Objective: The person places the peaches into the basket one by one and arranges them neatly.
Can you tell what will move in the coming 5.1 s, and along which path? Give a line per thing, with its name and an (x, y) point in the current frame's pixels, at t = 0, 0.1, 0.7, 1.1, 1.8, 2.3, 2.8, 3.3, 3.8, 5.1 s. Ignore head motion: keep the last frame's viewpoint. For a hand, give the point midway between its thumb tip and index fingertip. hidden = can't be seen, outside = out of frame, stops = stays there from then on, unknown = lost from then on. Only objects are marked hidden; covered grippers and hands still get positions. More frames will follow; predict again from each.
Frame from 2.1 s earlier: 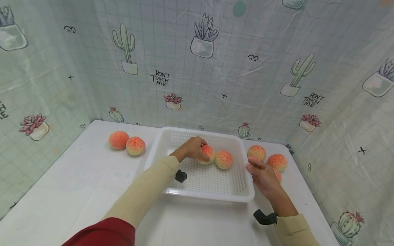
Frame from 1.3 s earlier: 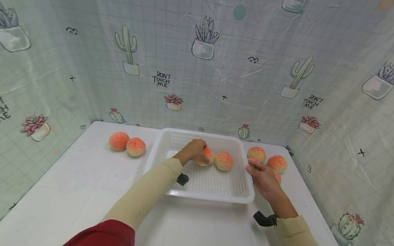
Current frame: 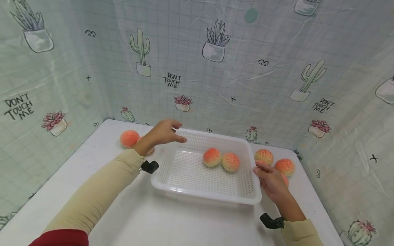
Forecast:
pinkish orange peach: (129, 139) (129, 139) (129, 139) (129, 139) (130, 138) (130, 138) (127, 137) (124, 133) (124, 132) (138, 128)
left hand: (183, 133) (178, 132) (148, 128) (130, 129) (126, 134) (127, 136) (126, 135) (123, 132) (123, 131) (137, 127)

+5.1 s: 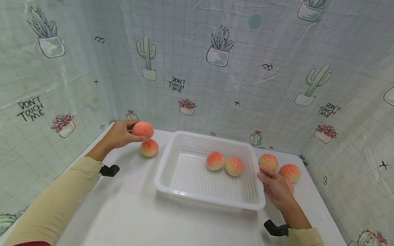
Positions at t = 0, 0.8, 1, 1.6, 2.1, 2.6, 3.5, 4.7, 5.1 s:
pinkish orange peach: (143, 131) (159, 129) (163, 130) (173, 131) (181, 133) (188, 135) (195, 140) (198, 149) (199, 151)
left hand: (142, 130) (160, 130) (164, 130) (174, 132) (182, 135) (188, 137) (194, 142) (197, 150) (197, 152)

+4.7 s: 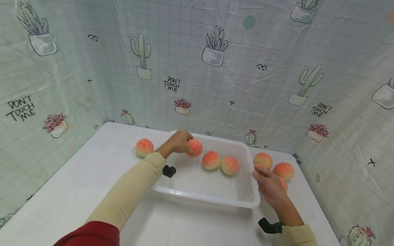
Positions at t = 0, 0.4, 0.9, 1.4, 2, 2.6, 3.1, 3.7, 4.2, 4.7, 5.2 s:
pinkish orange peach: (193, 148) (194, 151) (195, 153) (195, 156) stops
left hand: (192, 149) (192, 151) (194, 155) (192, 157) (192, 146) (165, 133) (141, 141) (141, 145) (141, 146) (140, 143) (141, 138)

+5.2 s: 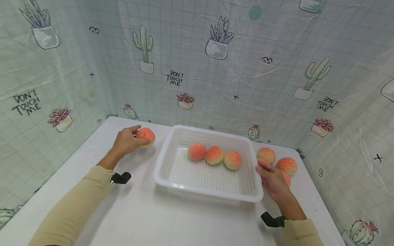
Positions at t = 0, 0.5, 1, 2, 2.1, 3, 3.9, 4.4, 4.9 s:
orange and yellow peach: (145, 137) (146, 136) (146, 137) (156, 137) (157, 137) (171, 139) (179, 147) (180, 150) (183, 153)
left hand: (144, 133) (145, 133) (146, 134) (156, 134) (158, 134) (173, 137) (181, 146) (183, 149) (186, 153)

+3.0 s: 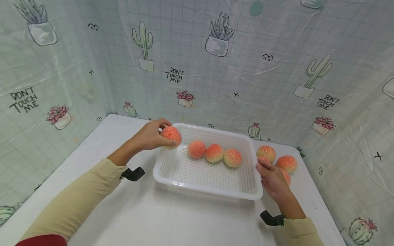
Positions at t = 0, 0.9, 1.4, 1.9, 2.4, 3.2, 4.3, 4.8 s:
orange and yellow peach: (171, 137) (179, 145) (180, 148) (183, 151) (182, 155) stops
left hand: (173, 135) (181, 144) (183, 147) (186, 151) (185, 155) (183, 160) (183, 154) (184, 151)

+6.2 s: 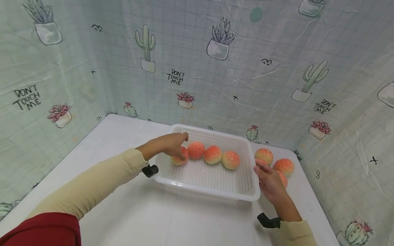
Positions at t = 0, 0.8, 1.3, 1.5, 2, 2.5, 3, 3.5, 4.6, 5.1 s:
left hand: (185, 150) (165, 140) (164, 147) stops
right hand: (255, 163) (254, 161) (254, 161) (254, 161) (259, 162) (271, 164) (284, 165) (288, 174) (281, 179) (282, 177)

